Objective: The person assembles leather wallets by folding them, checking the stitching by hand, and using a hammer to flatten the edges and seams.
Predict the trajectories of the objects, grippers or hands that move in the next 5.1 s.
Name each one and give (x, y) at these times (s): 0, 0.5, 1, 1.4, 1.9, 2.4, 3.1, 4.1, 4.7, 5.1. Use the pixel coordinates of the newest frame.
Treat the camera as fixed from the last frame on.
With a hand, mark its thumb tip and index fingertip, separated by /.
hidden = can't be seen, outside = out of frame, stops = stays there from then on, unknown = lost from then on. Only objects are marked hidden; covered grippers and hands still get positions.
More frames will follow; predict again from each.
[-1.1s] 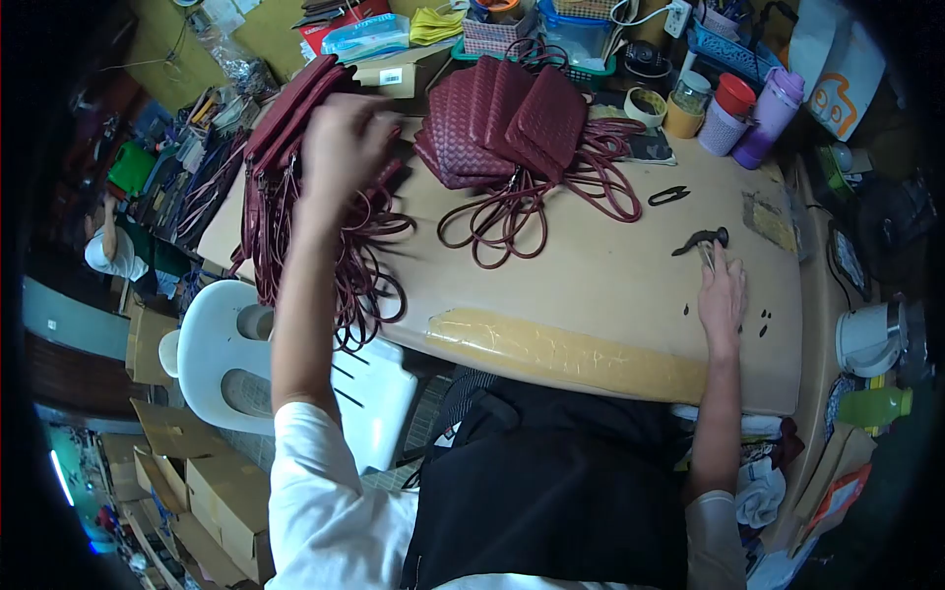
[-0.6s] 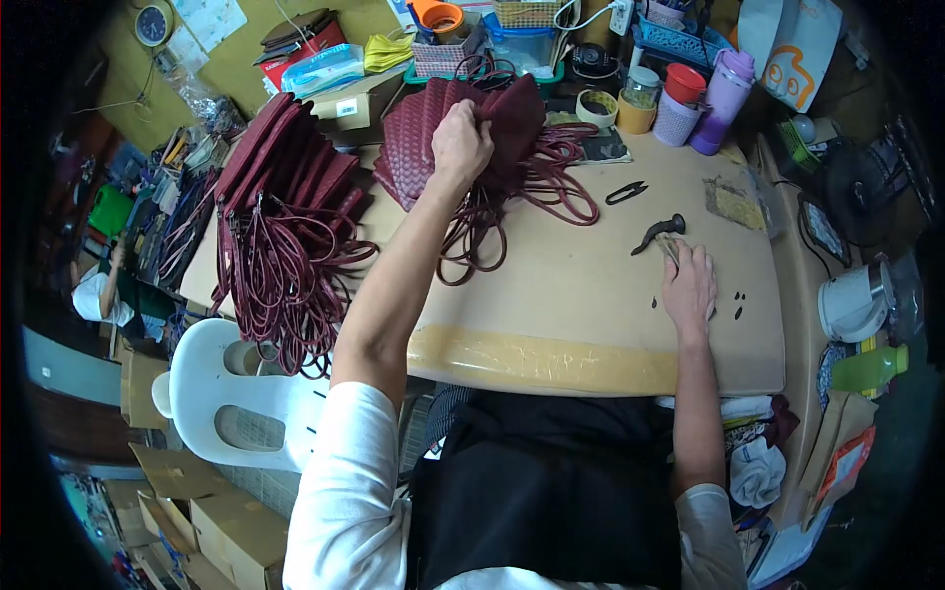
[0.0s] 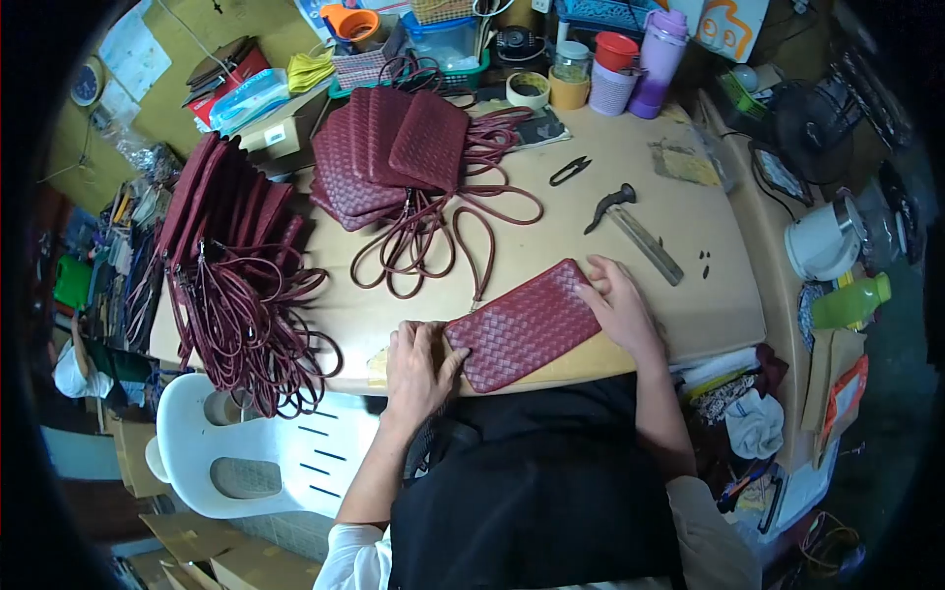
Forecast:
burgundy woven leather wallet with wrist strap: (524, 326) (526, 336) (511, 313) (518, 340) (517, 348) (506, 343) hidden (514, 332) (539, 347) (539, 349)
wooden-handled hammer: (628, 224) (628, 224) (628, 224) (628, 224) (628, 224) (627, 226) (622, 279) (609, 290) (510, 257) (492, 276)
left hand: (461, 353)/(437, 327) (484, 340)/(473, 321) (421, 326)/(419, 323) (411, 339)/(414, 323) (431, 319)/(433, 318) (542, 400)/(560, 358) unknown
right hand: (582, 287)/(593, 260) (576, 293)/(585, 288) (585, 311)/(599, 302) (601, 330)/(607, 301) (585, 309)/(589, 309) (625, 231)/(639, 213) (613, 303)/(627, 288) (595, 299)/(612, 290) (493, 272)/(510, 256) (479, 279)/(490, 257)

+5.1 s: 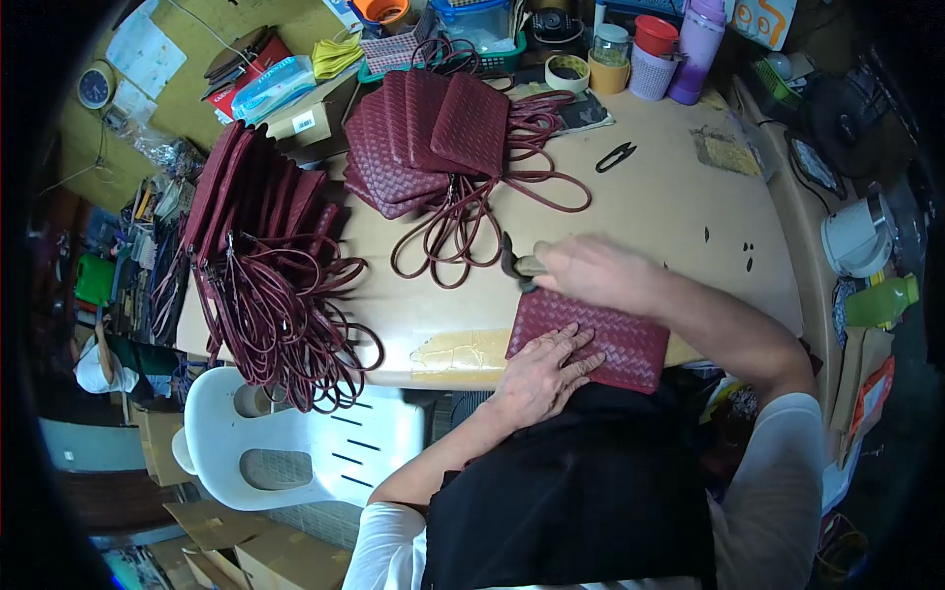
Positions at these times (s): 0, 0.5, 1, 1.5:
wooden-handled hammer: (546, 267) (571, 263) (680, 247) (711, 270)
right hand: (532, 270)/(543, 246) (566, 265)/(584, 255) (660, 269)/(673, 259) (695, 280)/(704, 281)

